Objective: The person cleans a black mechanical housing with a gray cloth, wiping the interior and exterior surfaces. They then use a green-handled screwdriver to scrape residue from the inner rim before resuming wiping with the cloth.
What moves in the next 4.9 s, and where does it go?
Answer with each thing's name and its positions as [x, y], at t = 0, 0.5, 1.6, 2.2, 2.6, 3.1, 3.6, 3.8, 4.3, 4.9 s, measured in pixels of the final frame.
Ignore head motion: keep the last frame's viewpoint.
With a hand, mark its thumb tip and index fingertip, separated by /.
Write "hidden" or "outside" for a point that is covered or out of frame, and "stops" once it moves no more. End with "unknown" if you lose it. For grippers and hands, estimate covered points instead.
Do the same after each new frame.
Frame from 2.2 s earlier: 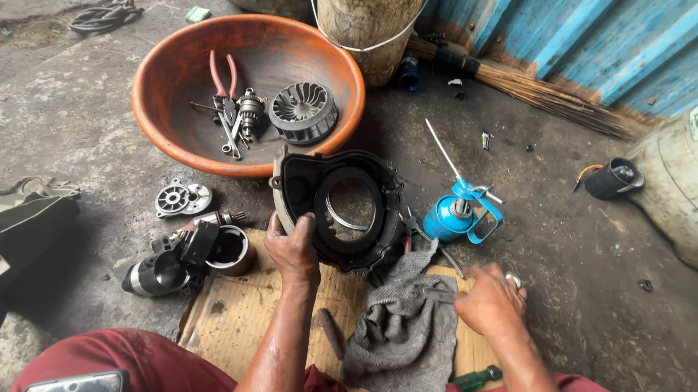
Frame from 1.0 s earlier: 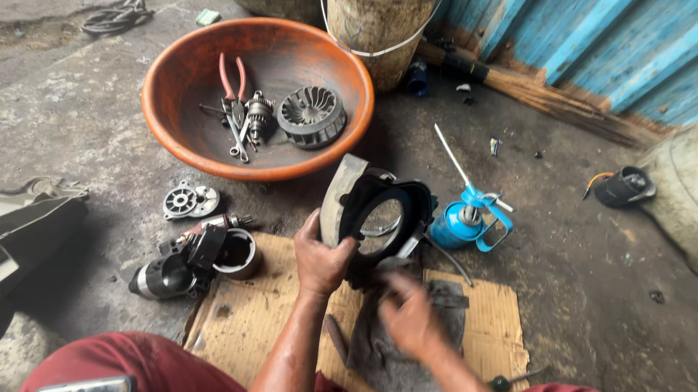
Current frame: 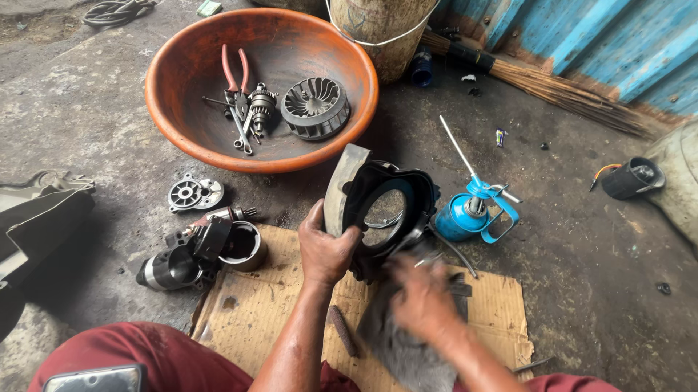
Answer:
black mechanical housing: [381, 211] [386, 212] [377, 212] [371, 211] [370, 210] [369, 214] [365, 210] stops
gray cloth: [406, 332] [430, 290] [434, 281] [438, 277] [437, 269] [438, 282] [436, 271] [440, 270] [440, 277] [440, 266]
left hand: [354, 227]/[348, 207] [364, 229]/[356, 206] [346, 228]/[342, 204] [337, 223]/[336, 202] [338, 224]/[336, 203] [333, 221]/[332, 202] [332, 218]/[329, 203] [332, 222]/[328, 204] [329, 217]/[325, 198] [336, 219]/[333, 203]
right hand: [400, 291]/[391, 262] [399, 299]/[405, 263] [365, 291]/[361, 261] [404, 259]/[407, 250] [392, 251]/[392, 246] [371, 292]/[362, 260] [366, 302]/[365, 261] [376, 288]/[368, 272] [444, 254]/[452, 249] [388, 297]/[379, 260]

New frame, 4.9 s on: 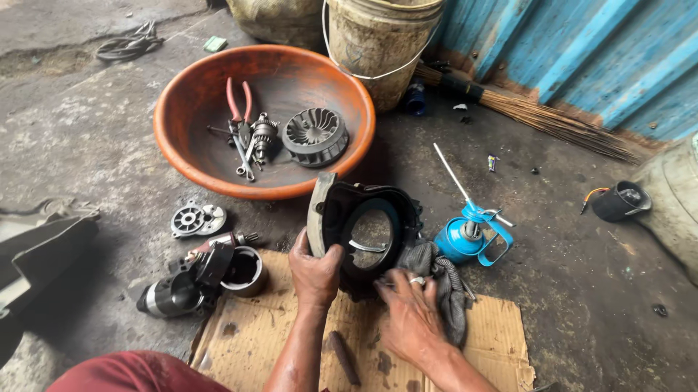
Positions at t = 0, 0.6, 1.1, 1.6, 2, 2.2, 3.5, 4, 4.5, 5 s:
gray cloth: [441, 287] [438, 286] [446, 289] [434, 289] [434, 291] [447, 299] [448, 317] [482, 324] [482, 324] [480, 302]
small dark sandpaper piece: hidden hidden hidden hidden hidden hidden hidden [459, 285] [439, 275] [426, 281]
left hand: [337, 243]/[335, 228] [333, 241]/[329, 225] [344, 244]/[338, 228] [341, 242]/[337, 228] [348, 244]/[342, 228] [347, 246]/[343, 227] [344, 239]/[338, 225] [345, 226]/[339, 223] [335, 239]/[337, 225] [337, 239]/[339, 226]
right hand: [391, 319]/[380, 283] [395, 306]/[377, 277] [393, 308]/[383, 275] [390, 318]/[380, 279] [376, 319]/[373, 289] [421, 294]/[411, 282] [461, 301]/[464, 275] [474, 294]/[471, 284] [453, 272]/[457, 268] [463, 315]/[489, 307]

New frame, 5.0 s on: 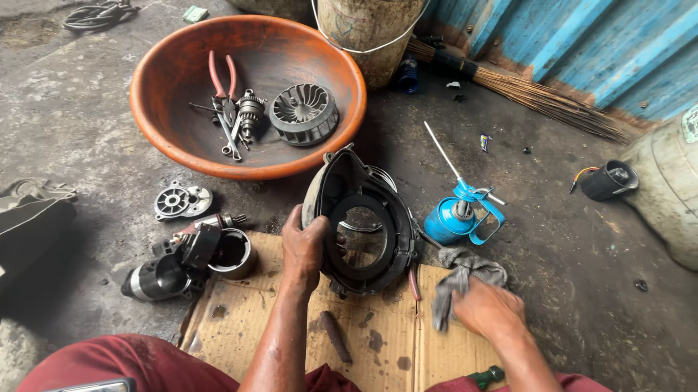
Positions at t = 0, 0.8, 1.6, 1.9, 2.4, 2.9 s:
small dark sandpaper piece: [414, 262] [391, 274] [379, 279] [363, 287] [355, 291] [359, 280]
right hand: [450, 294]/[475, 286] [409, 276]/[398, 268] [398, 277]/[391, 268] [376, 293]/[365, 284] [362, 295]/[357, 288] [370, 289]/[375, 284]

